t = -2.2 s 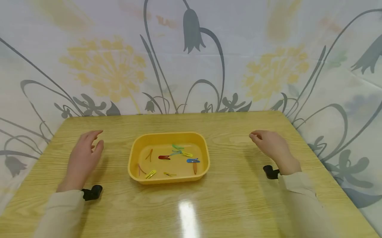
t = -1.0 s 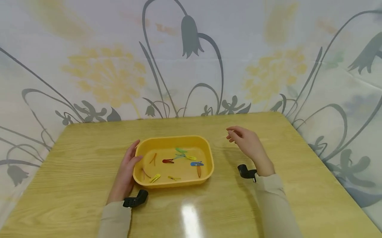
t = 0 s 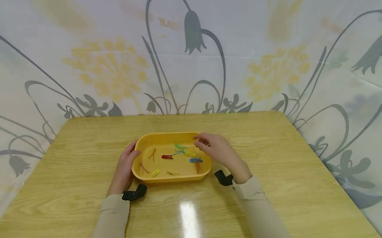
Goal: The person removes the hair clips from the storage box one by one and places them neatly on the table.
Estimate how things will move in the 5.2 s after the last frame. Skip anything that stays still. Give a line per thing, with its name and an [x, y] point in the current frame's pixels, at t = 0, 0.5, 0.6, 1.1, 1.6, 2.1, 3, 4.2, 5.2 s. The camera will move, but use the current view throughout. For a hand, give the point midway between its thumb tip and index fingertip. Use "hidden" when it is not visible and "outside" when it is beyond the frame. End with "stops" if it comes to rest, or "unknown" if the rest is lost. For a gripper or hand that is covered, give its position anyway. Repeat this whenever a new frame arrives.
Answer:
yellow hair clip: [173, 173] [173, 173] [173, 173] [173, 173] [173, 173] [170, 172] [164, 170] [190, 143] [208, 136]
right hand: [195, 142] [179, 153] [177, 156] [173, 167] [173, 173] [170, 175] [169, 167] [196, 144] [211, 134]

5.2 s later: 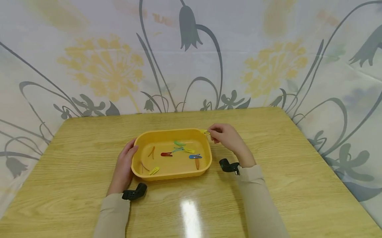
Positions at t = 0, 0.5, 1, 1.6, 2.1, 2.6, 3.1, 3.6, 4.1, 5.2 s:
yellow hair clip: [206, 133] [208, 128] [212, 128] [221, 134] [226, 138] [232, 137] [235, 138] [237, 138] [237, 138] hidden
right hand: [209, 132] [213, 129] [216, 129] [224, 134] [230, 137] [236, 138] [238, 139] [241, 139] [242, 137] [225, 124]

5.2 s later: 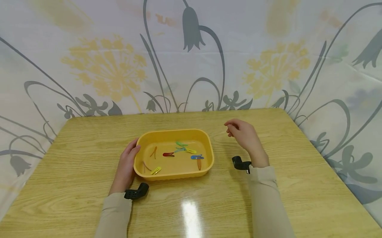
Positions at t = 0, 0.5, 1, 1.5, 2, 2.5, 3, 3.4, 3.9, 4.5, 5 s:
right hand: [227, 125] [218, 124] [201, 134] [187, 138] [177, 145] [166, 152] [159, 158] [158, 159] [156, 165] [158, 173] [160, 174]

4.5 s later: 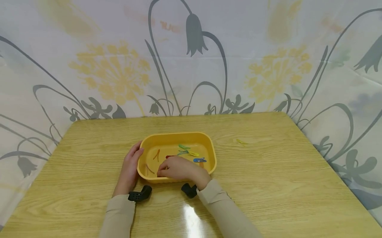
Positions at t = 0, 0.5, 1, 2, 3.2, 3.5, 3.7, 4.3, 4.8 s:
yellow hair clip: [160, 174] [159, 175] [159, 175] hidden [166, 163] [166, 161] [168, 157] [177, 148] [190, 140]
right hand: [161, 175] [163, 176] [159, 175] [169, 176] [167, 162] [168, 162] [169, 159] [178, 150] [191, 141]

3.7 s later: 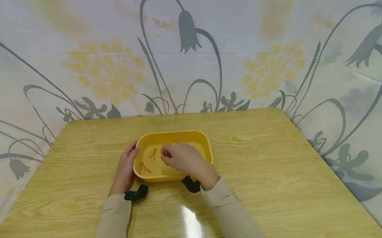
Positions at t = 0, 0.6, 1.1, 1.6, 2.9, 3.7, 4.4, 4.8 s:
yellow hair clip: [164, 155] [172, 146] [185, 138] [197, 134] [220, 135] [229, 133] [240, 132] [243, 133]
right hand: [164, 158] [173, 148] [186, 139] [199, 135] [223, 134] [229, 131] [243, 131] [247, 132]

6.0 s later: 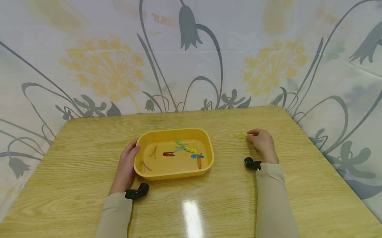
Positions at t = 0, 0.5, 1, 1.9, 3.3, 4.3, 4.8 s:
right hand: [249, 134] [248, 126] [243, 121] [213, 123] [169, 143] [152, 155] [151, 157]

